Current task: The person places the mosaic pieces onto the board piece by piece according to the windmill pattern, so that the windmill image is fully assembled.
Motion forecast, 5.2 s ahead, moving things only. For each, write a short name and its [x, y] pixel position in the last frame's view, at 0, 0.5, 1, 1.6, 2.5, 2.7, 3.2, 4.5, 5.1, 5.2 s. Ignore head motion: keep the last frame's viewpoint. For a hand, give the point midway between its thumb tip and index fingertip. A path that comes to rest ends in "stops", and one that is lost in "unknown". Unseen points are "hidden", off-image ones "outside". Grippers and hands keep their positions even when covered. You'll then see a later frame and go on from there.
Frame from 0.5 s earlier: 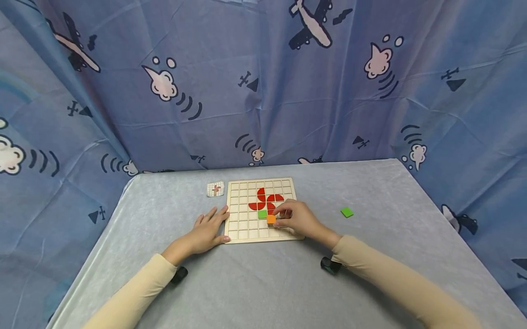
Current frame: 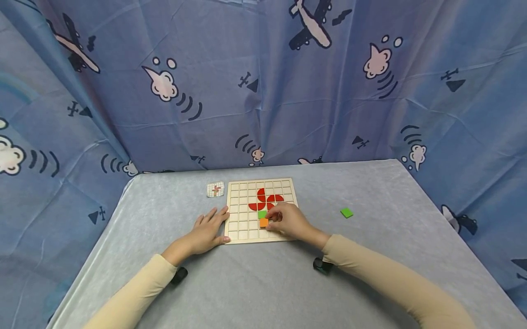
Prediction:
right hand: [275, 223] [274, 224] [274, 224] [274, 224] [274, 223] [277, 220] [315, 208] [355, 211] stops

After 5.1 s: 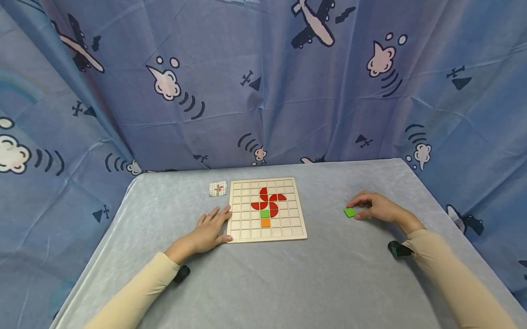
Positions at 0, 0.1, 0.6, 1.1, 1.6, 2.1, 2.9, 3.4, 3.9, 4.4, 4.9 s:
green square mosaic tile: [350, 212] [350, 213] [349, 212] [350, 212] [350, 212] [346, 213] [321, 217] [299, 219] [280, 223] [269, 229] [266, 231]
right hand: [359, 212] [359, 212] [359, 212] [359, 212] [359, 212] [355, 213] [330, 217] [309, 220] [291, 225] [280, 230] [277, 232]

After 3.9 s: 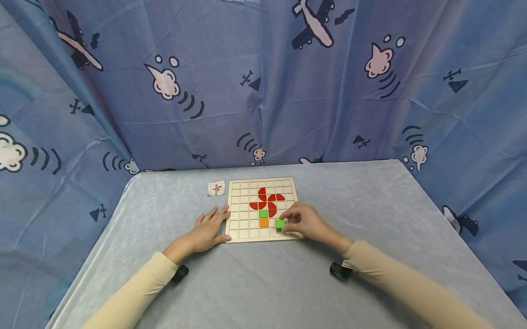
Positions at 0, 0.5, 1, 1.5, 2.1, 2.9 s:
green square mosaic tile: [279, 223] [268, 229] [265, 231] stops
right hand: [289, 225] [278, 230] [276, 232] stops

